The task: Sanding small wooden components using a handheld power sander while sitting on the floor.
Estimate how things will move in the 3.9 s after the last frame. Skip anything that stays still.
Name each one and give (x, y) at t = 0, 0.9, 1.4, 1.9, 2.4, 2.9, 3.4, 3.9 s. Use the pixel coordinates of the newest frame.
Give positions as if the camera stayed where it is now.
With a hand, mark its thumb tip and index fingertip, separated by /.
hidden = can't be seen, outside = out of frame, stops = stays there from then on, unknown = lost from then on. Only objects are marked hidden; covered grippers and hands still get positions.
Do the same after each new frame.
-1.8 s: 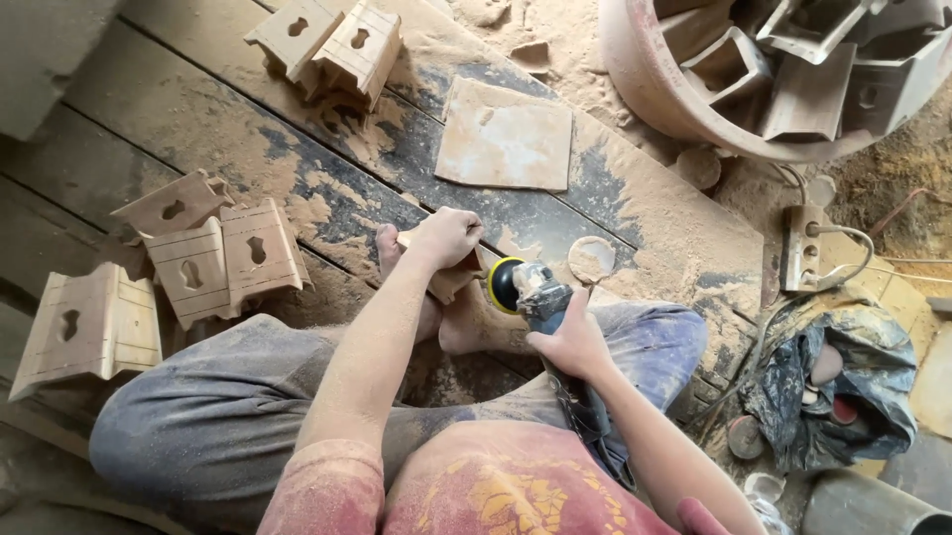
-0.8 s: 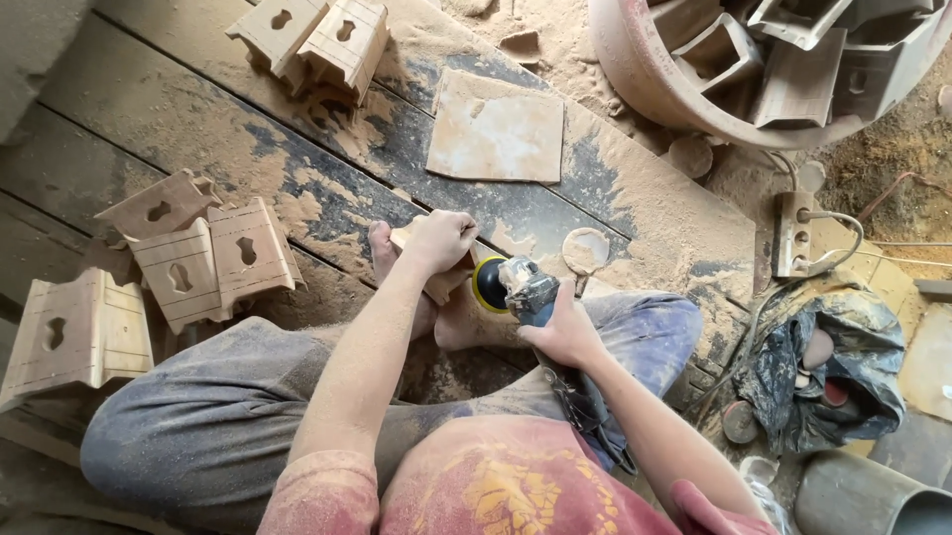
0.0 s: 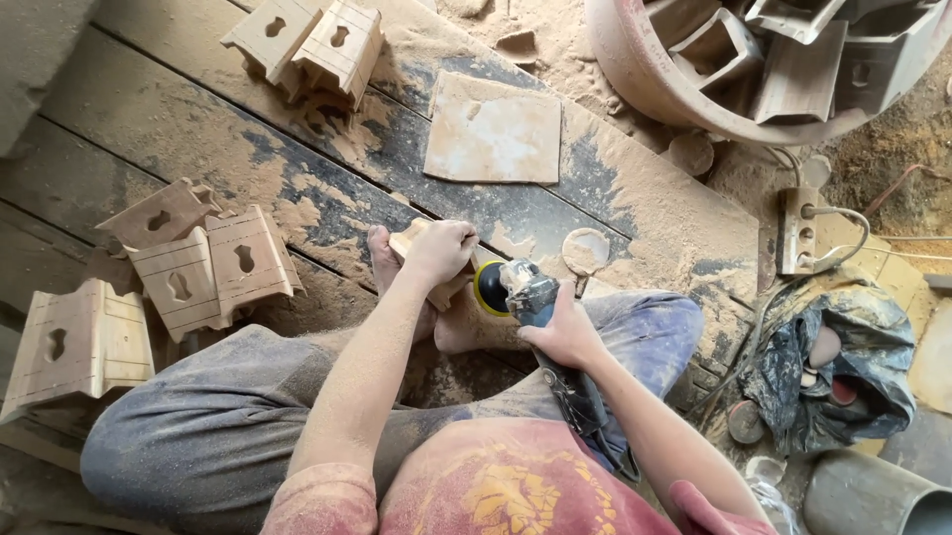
handheld power sander with yellow disc: (530, 297) (503, 322) (508, 318) (504, 322) (515, 316) (507, 321) stops
left hand: (471, 239)/(474, 237) (475, 219)/(473, 226) stops
right hand: (522, 333)/(555, 299) (508, 365)/(535, 323) (504, 358)/(536, 318) (507, 364)/(534, 318) (512, 356)/(543, 313) (504, 359)/(535, 325) (507, 365)/(539, 329) (504, 364)/(533, 322)

